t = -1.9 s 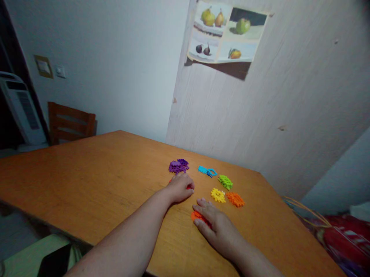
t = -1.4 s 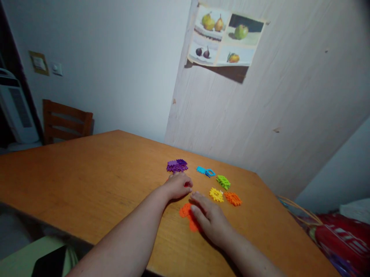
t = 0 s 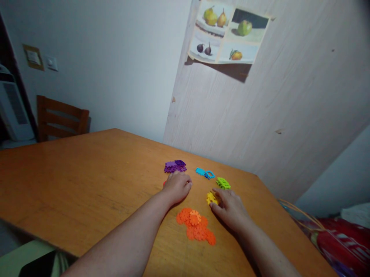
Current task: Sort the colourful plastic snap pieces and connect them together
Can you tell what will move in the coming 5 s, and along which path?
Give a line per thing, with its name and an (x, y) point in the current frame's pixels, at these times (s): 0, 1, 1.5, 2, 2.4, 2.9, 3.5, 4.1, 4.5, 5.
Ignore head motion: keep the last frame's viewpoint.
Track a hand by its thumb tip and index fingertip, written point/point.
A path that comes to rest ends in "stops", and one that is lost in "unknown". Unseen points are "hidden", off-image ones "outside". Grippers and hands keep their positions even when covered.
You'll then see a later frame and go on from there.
orange square snap pieces: hidden (233, 201) (228, 204) (225, 205) (226, 206) (226, 206) (225, 208) (224, 211) stops
left hand: (191, 184)/(190, 186) (194, 185)/(193, 188) (194, 186)/(193, 189) (194, 186)/(193, 189) (194, 186)/(193, 189) (194, 186)/(193, 189) (194, 185)/(192, 188) (196, 188)/(195, 191) (197, 192)/(195, 196) (197, 194)/(196, 196)
right hand: (213, 204)/(212, 191) (231, 204)/(233, 193) (229, 211)/(224, 194) (228, 199)/(225, 188) (225, 197)/(222, 186) (230, 196)/(227, 189) (228, 202)/(225, 193) (230, 197)/(228, 191) (230, 188)/(230, 181) (219, 187)/(221, 182)

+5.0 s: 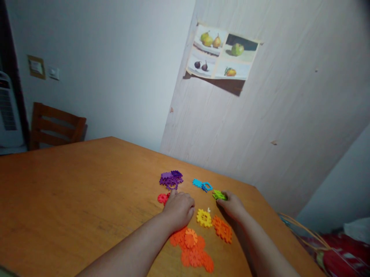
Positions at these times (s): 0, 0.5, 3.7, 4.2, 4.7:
light blue snap pieces: (198, 183) (198, 183) hidden hidden (208, 187)
lime green square frame: (219, 195) (205, 197) stops
right hand: (217, 200)/(219, 194) (205, 201)/(204, 195) unknown

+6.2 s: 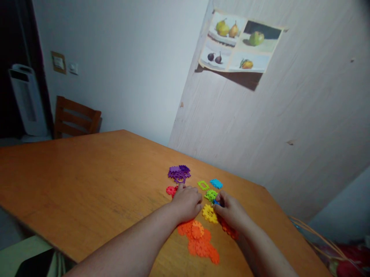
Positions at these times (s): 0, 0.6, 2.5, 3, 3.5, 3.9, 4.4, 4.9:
small dark blue key-shaped piece: hidden (218, 201) (157, 172) stops
left hand: (202, 205)/(200, 206) (205, 199)/(204, 199) (195, 188)/(196, 192) (197, 192)/(196, 196) (197, 193)/(197, 196) (204, 200)/(203, 204) (206, 203)/(204, 207) (206, 204)/(204, 208)

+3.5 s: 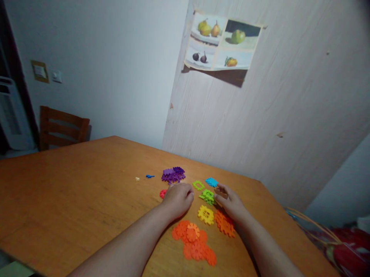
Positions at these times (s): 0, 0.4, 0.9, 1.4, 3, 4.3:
light blue snap pieces: (212, 182) (212, 182) (211, 182) (211, 181) hidden (241, 185)
left hand: (192, 194)/(192, 198) (198, 200)/(198, 205) (201, 204)/(200, 208) (201, 205)/(199, 209) stops
right hand: (215, 196)/(215, 186) (220, 191)/(221, 183) (212, 186)/(215, 179) (211, 185)/(213, 180) unknown

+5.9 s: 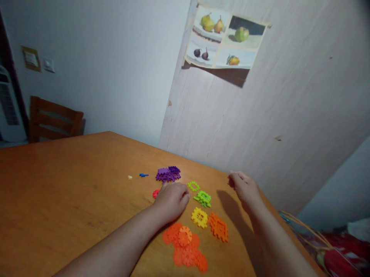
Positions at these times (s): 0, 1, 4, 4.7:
lime green square frame: (203, 198) (205, 197) hidden (219, 201)
right hand: (230, 172)/(229, 179) (207, 197)/(206, 192) unknown

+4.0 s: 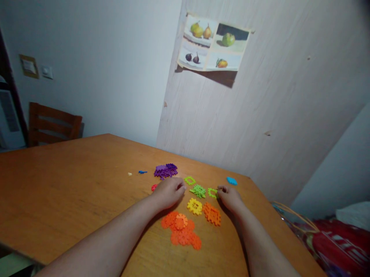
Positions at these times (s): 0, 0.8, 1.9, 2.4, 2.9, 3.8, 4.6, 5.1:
lime green square frame: hidden (213, 193) (232, 189) stops
light green lattice square: (199, 191) (199, 191) (199, 191) (199, 191) (199, 191) (195, 184) (186, 178) (187, 179)
left hand: (184, 188)/(182, 193) (185, 189)/(183, 193) (185, 191)/(183, 195) (185, 191)/(182, 196) (185, 191)/(182, 196) (187, 187)/(187, 188) (185, 181)/(181, 180) (186, 181)/(183, 178)

